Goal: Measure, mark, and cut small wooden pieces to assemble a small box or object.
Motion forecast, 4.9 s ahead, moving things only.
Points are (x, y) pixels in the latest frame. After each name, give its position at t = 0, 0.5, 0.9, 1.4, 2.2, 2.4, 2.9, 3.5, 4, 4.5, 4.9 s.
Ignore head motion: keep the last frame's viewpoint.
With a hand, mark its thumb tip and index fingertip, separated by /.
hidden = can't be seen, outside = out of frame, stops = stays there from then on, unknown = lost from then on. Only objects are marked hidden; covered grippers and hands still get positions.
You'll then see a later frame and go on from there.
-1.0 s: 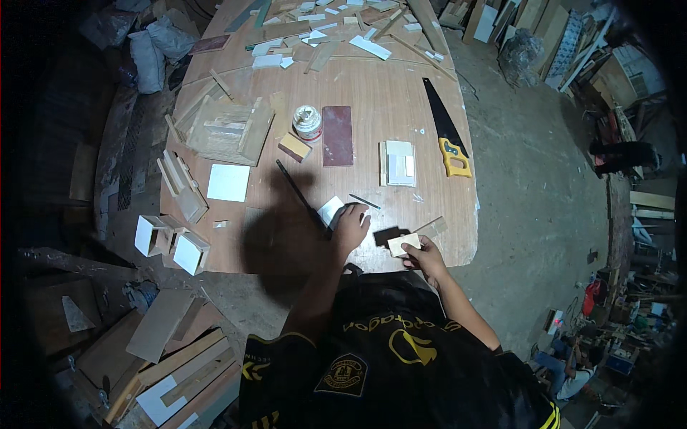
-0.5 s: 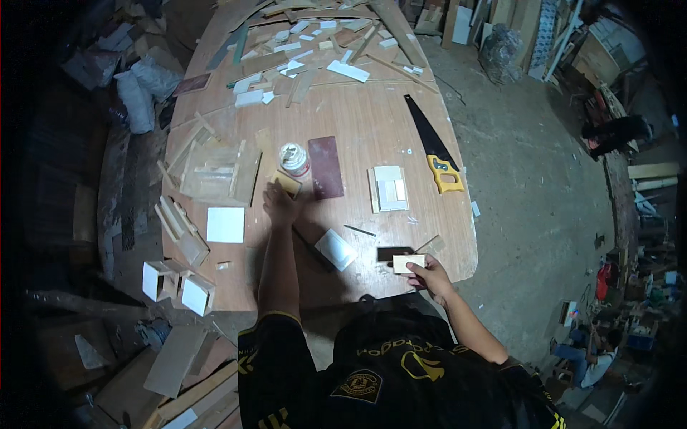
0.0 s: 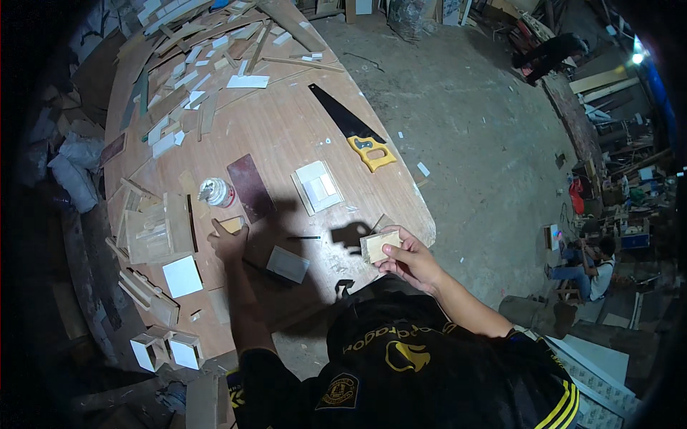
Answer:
small light wooden piece: (381, 247) (354, 244) (343, 262) (346, 267) (368, 282) (369, 296) (375, 296) (356, 294) (345, 257) (359, 302) (366, 320)
sanding block with maroon sandpaper: (231, 226) (305, 273) (305, 284) (303, 295) (331, 308) (347, 320) (360, 320) (367, 347) (344, 357) (351, 371) (357, 356)
left hand: (241, 228)/(211, 223) (278, 277)/(308, 250) (277, 293)/(308, 247) (267, 315)/(298, 255) (278, 315)/(310, 273) (291, 319)/(323, 273) (303, 315)/(333, 278) (304, 344)/(335, 305) (287, 356)/(311, 312) (288, 381)/(299, 323) (297, 354)/(319, 305)
right hand: (384, 247)/(377, 234) (353, 252)/(352, 221) (340, 269)/(343, 237) (345, 274)/(350, 243) (383, 292)/(358, 280) (386, 303)/(371, 302) (395, 299)/(379, 296) (382, 303)/(356, 299) (356, 272)/(332, 275) (381, 307)/(348, 309) (386, 321)/(355, 320)

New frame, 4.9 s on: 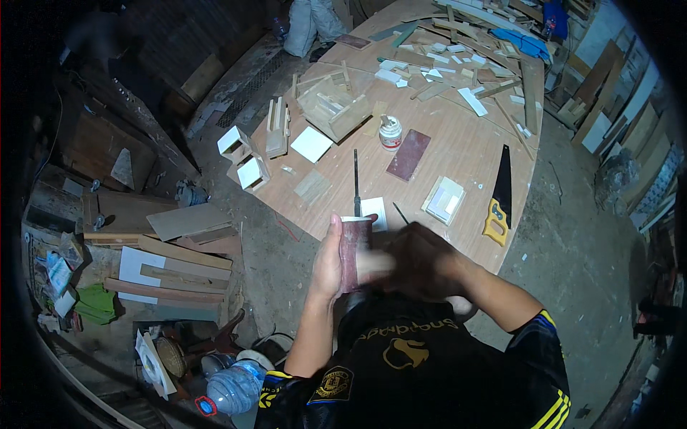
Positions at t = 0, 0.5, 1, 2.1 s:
small light wooden piece: (381, 264) (372, 266) (398, 240) (378, 252)
left hand: (330, 216)/(374, 221) (323, 217)/(365, 224) (313, 212)/(358, 213) (321, 221)/(364, 226)
right hand: (388, 284)/(378, 254) (374, 277)/(378, 249) (414, 255)/(397, 238) (389, 255)/(380, 229)

